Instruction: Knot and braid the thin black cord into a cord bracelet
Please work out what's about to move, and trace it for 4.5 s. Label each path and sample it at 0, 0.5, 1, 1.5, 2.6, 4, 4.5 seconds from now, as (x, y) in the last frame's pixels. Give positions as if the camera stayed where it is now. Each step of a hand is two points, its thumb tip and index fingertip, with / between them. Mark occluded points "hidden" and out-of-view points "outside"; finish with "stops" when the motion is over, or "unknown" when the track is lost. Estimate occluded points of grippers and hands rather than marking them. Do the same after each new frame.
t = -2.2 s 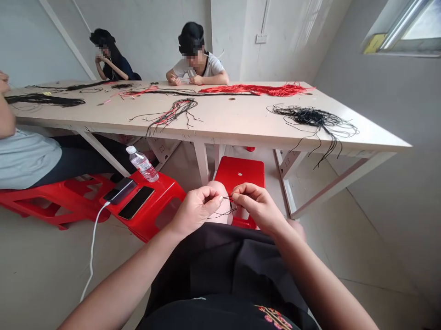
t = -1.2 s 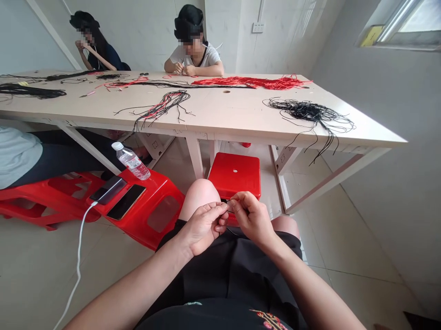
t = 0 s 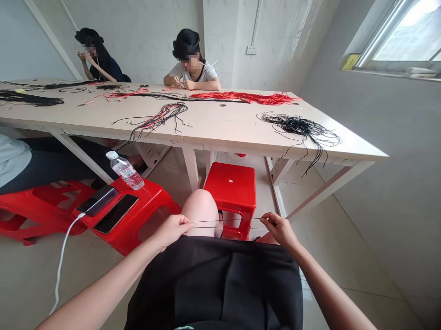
thin black cord: (226, 223) (223, 215) (213, 221) (200, 219) (202, 217) (209, 214) (209, 214)
left hand: (196, 222)/(189, 229) (201, 220)/(194, 224) (203, 220)/(199, 224) (202, 220)/(199, 227) (201, 217)/(198, 224) (197, 221)/(194, 227) (198, 222)/(195, 226)
right hand: (262, 219)/(263, 222) (252, 209)/(253, 213) (251, 214)/(249, 213) (203, 222)/(198, 210) (207, 216)/(206, 217) (211, 228)/(206, 220) (217, 221)/(215, 218)

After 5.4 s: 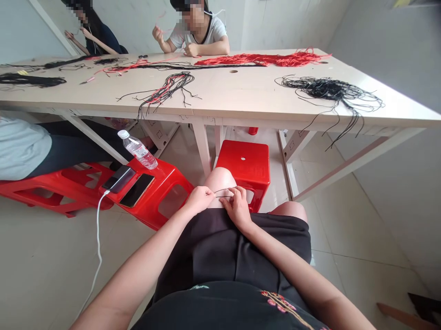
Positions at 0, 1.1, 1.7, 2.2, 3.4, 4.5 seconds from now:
thin black cord: (223, 192) (225, 196) (231, 193) (232, 195) hidden hidden
left hand: (215, 195)/(214, 200) (212, 196)/(210, 199) (212, 193)/(206, 198) (213, 194)/(206, 199) (213, 188)/(210, 194) (210, 180)/(208, 182)
right hand: (223, 199)/(228, 189) (208, 220)/(202, 214) (207, 201)/(214, 180) (207, 202)/(216, 181) (214, 175)/(218, 164) (211, 158)/(219, 153)

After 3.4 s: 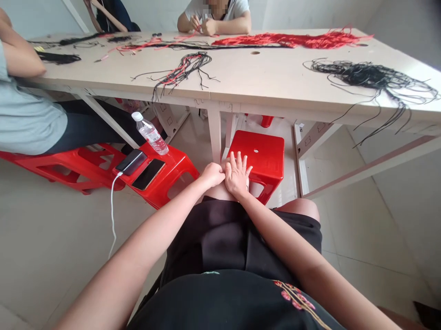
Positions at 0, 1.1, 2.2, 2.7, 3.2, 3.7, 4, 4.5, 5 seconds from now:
thin black cord: hidden hidden (212, 175) (213, 172) (212, 172) (208, 171) (213, 169) stops
left hand: (226, 177)/(222, 182) (223, 168)/(221, 171) (227, 160)/(222, 163) (228, 161)/(222, 163) (227, 162)/(222, 162) (224, 161)/(219, 163) (225, 160)/(220, 162) (222, 163)/(222, 160) (219, 159)/(221, 152)
right hand: (228, 164)/(232, 153) (225, 146)/(233, 141) (223, 139)/(231, 147) (224, 138)/(231, 147) (224, 137)/(231, 145) (222, 137)/(228, 144) (223, 135)/(230, 142) stops

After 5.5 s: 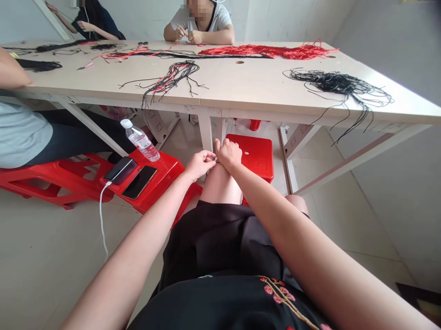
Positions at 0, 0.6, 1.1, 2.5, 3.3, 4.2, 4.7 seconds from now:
thin black cord: (210, 167) (204, 170) (193, 173) (186, 171) (216, 162) (243, 127) (261, 112)
left hand: (215, 164)/(216, 159) (207, 164)/(207, 169) (192, 177)/(192, 173) (187, 166)/(185, 168) (220, 163)/(214, 157) (244, 117)/(233, 102) (267, 108)/(255, 97)
right hand: (217, 140)/(223, 148) (217, 140)/(223, 148) (217, 141)/(222, 151) (214, 140)/(219, 151) (215, 137)/(221, 146) (257, 106)/(251, 100) (270, 106)/(265, 115)

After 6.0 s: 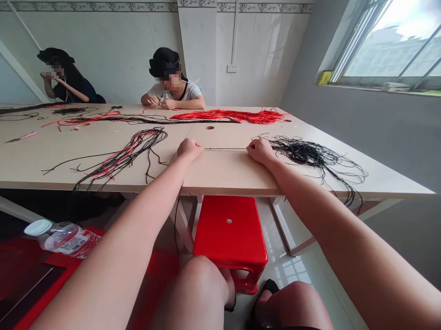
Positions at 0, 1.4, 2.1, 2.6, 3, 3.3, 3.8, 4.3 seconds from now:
thin black cord: (217, 148) (217, 150) (216, 150) (190, 237) hidden outside outside outside
left hand: (203, 152)/(201, 151) (201, 153)/(198, 150) (200, 152)/(198, 150) (199, 245)/(204, 216) unknown
right hand: (250, 148)/(248, 151) (246, 149)/(245, 151) (246, 149)/(245, 152) (214, 237)/(212, 246) unknown

